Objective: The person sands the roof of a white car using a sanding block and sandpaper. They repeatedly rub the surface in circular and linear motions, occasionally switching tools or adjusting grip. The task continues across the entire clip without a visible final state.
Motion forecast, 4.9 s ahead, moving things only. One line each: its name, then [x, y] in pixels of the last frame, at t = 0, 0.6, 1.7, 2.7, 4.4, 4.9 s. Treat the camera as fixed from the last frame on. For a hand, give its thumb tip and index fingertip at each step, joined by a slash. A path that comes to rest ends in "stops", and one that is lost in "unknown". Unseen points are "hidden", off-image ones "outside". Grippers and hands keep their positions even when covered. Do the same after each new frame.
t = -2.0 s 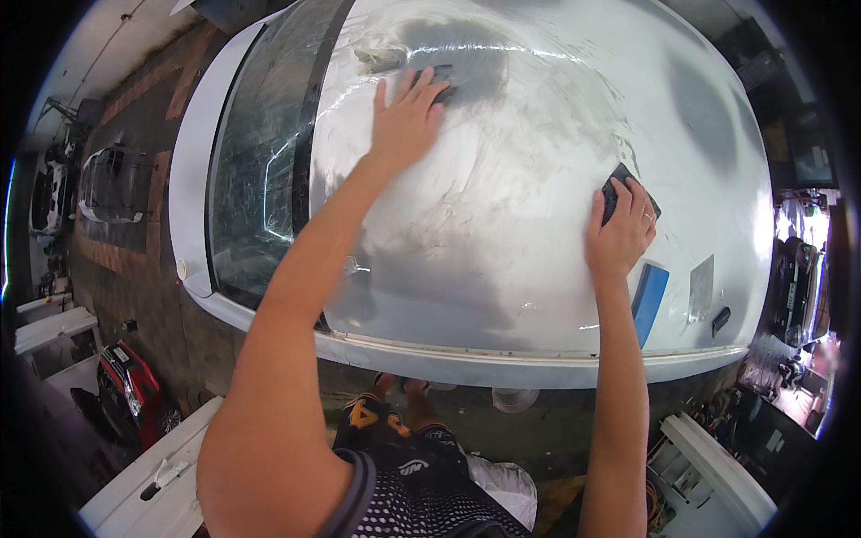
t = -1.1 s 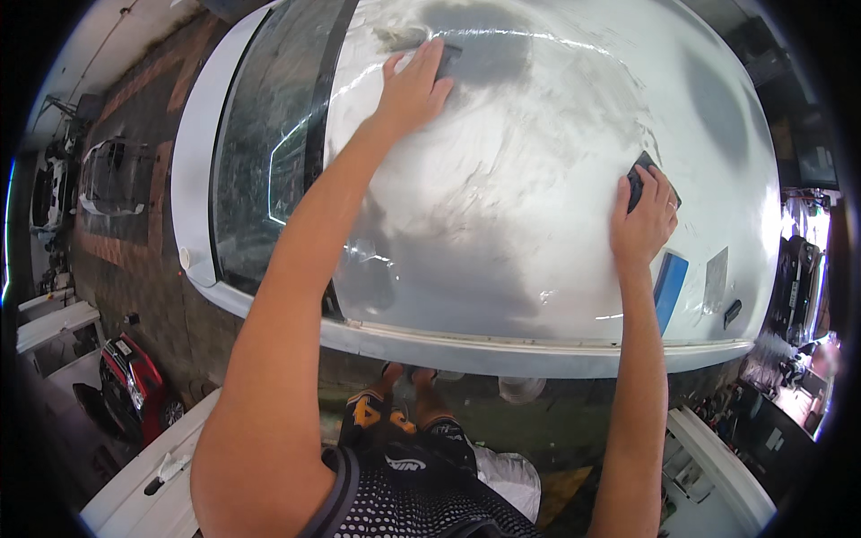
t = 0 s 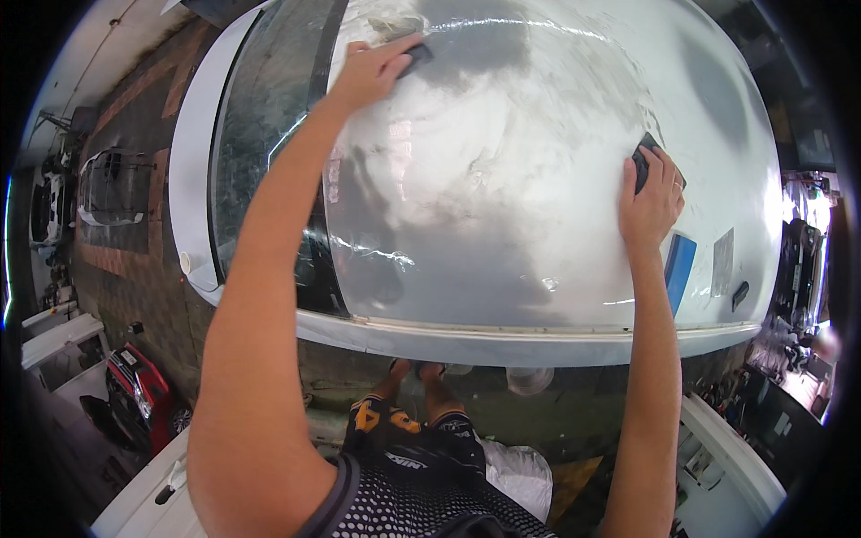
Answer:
dark gray sandpaper sheet: [413, 58] [403, 77] [428, 91] [374, 77] [481, 116] [508, 144]
left hand: [401, 63]/[413, 42] [411, 87]/[413, 55] [468, 89]/[454, 55] [423, 49]/[387, 43] [545, 148]/[532, 104] [539, 175]/[539, 134]
right hand: [627, 160]/[642, 148] [626, 159]/[640, 147] [628, 160]/[643, 148] [620, 152]/[635, 140] [606, 146]/[622, 136] [625, 161]/[641, 149]

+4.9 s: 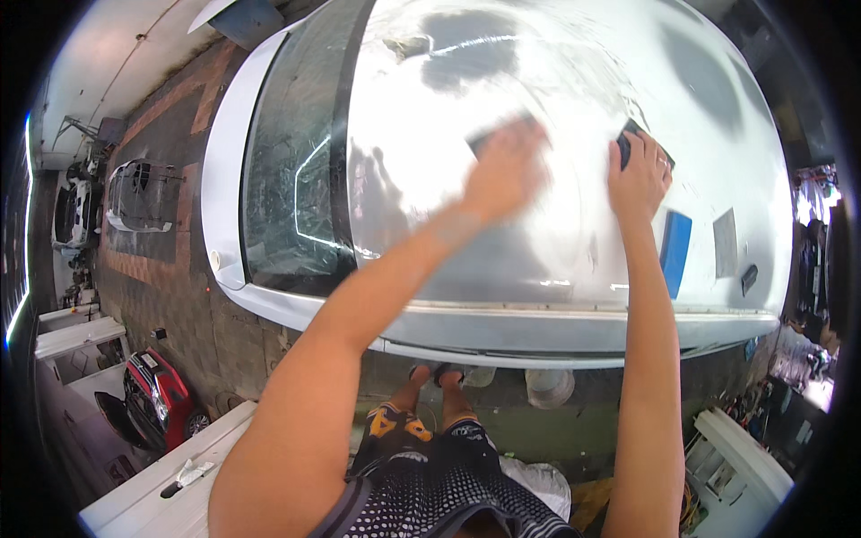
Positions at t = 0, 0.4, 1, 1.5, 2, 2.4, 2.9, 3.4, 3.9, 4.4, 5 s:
dark gray sandpaper sheet: [503, 139] [539, 106] [436, 6] [416, 15] [395, 16] [365, 27] [333, 34] [347, 34] [373, 70] [373, 63] [361, 75]
left hand: [534, 165]/[531, 127] [567, 138]/[575, 116] [499, 6]/outside [460, 13]/[423, 1] [397, 6]/[394, 9] [371, 41]/[375, 25] [349, 49]/[346, 32] [365, 49]/[356, 35] [395, 86]/[389, 65] [391, 85]/[391, 64] [387, 91]/[379, 73]
right hand: [615, 145]/[630, 133] [619, 151]/[634, 139] [606, 142]/[620, 129] [608, 146]/[622, 133] [612, 147]/[626, 134] [612, 145]/[626, 132] [603, 137]/[616, 124] [613, 145]/[626, 131] [629, 156]/[644, 142] stops

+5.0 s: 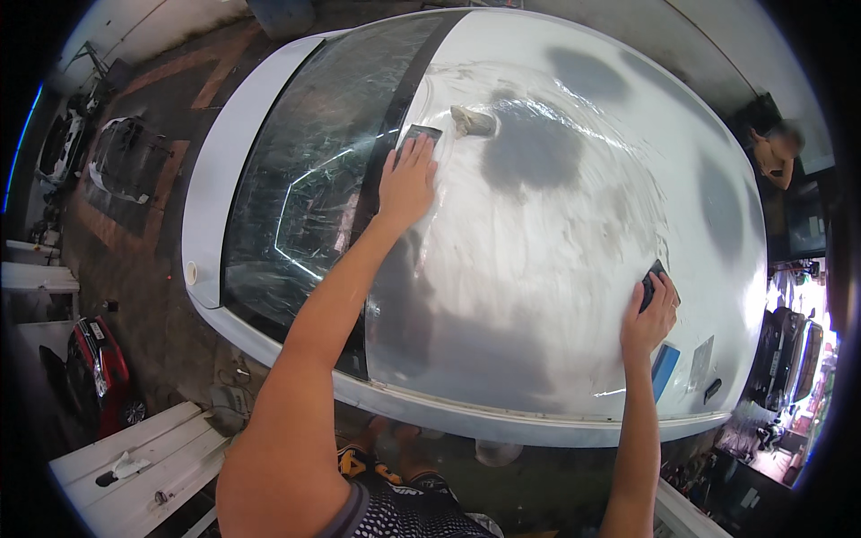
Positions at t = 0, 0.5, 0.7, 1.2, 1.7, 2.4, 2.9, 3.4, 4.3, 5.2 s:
dark gray sandpaper sheet: [421, 141] [434, 115] [408, 111] [408, 143] [540, 218] [511, 259] stops
beige masking tape: [474, 122] [474, 122] [474, 122] [474, 122] [474, 122] [474, 122] [459, 118] [465, 118] [400, 120] [428, 93]
left hand: [434, 161]/[430, 136] [440, 136]/[433, 112] [416, 128]/[410, 105] [431, 150]/[417, 123] [542, 224]/[535, 194] [368, 250]/[364, 224] unknown
right hand: [640, 286]/[655, 275] [640, 286]/[654, 276] [634, 279]/[649, 268] [631, 267]/[644, 257] [626, 269]/[640, 260] [575, 212]/[596, 196] [465, 127]/[475, 121] [495, 120]/[502, 117] [415, 110]/[411, 107] [437, 87]/[447, 86]

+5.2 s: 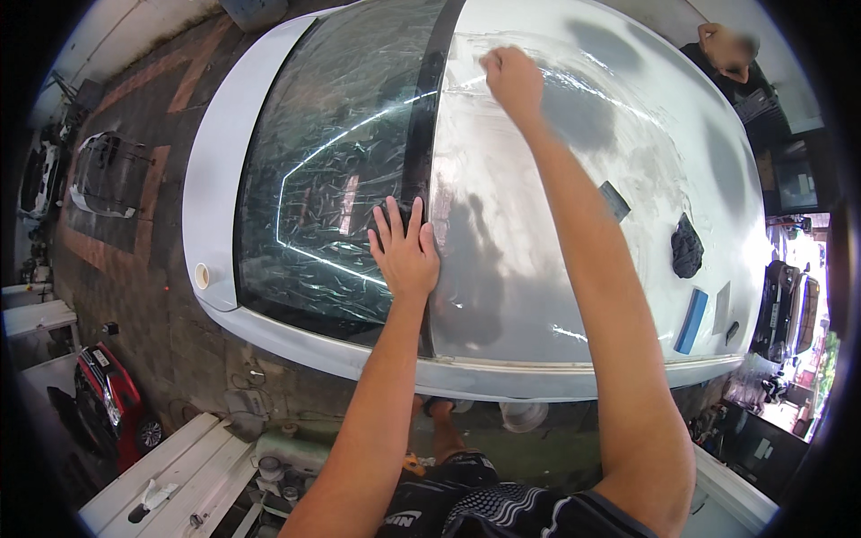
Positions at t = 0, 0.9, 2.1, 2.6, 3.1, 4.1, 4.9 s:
beige masking tape: [486, 62] hidden hidden [528, 87] [450, 60] hidden hidden
right hand: [483, 57]/[490, 57] [512, 85]/[513, 86] [528, 87]/[531, 85] [513, 71]/[512, 68] [449, 54]/[448, 50] [512, 81]/[510, 64] [495, 64]/[495, 63]

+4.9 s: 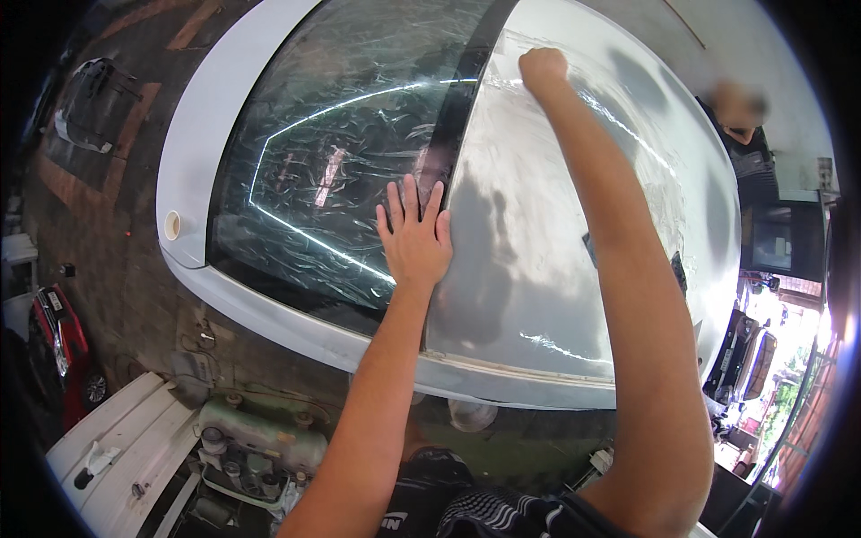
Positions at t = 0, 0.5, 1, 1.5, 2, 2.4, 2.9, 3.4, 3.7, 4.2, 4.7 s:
left hand: [442, 214]/[435, 183] [438, 214]/[433, 185] [436, 213]/[430, 184] [434, 212]/[428, 182] [437, 211]/[431, 182] [429, 192]/[423, 168] [522, 93]/[514, 84] [511, 86]/[508, 83] [502, 69]/[499, 68] [529, 56]/[527, 61] [590, 84]/[588, 86]
right hand: [531, 69]/[530, 68] [584, 89]/[577, 94] [587, 117]/[590, 120] [541, 103]/[543, 99] [631, 282]/[633, 269] [631, 232]/[637, 218] stops

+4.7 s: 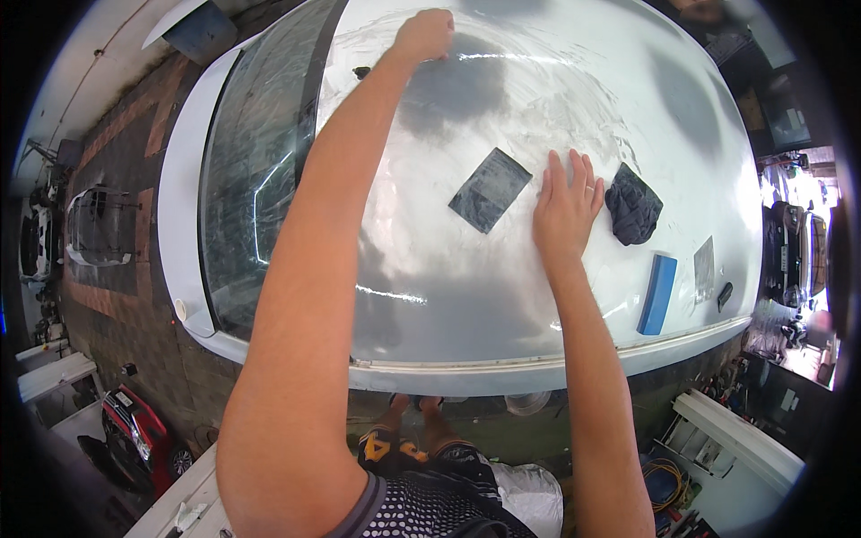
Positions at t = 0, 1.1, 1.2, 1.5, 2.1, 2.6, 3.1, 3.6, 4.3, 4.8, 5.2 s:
left hand: [441, 31]/[444, 34] [335, 123]/[333, 112] [335, 116]/[332, 103] [370, 80]/[362, 83] [342, 81]/[340, 79] [370, 79]/[364, 73] [367, 88]/[371, 83] [376, 88]/[371, 84] [387, 98]/[387, 97] [406, 103]/[405, 103] [416, 102]/[414, 101]

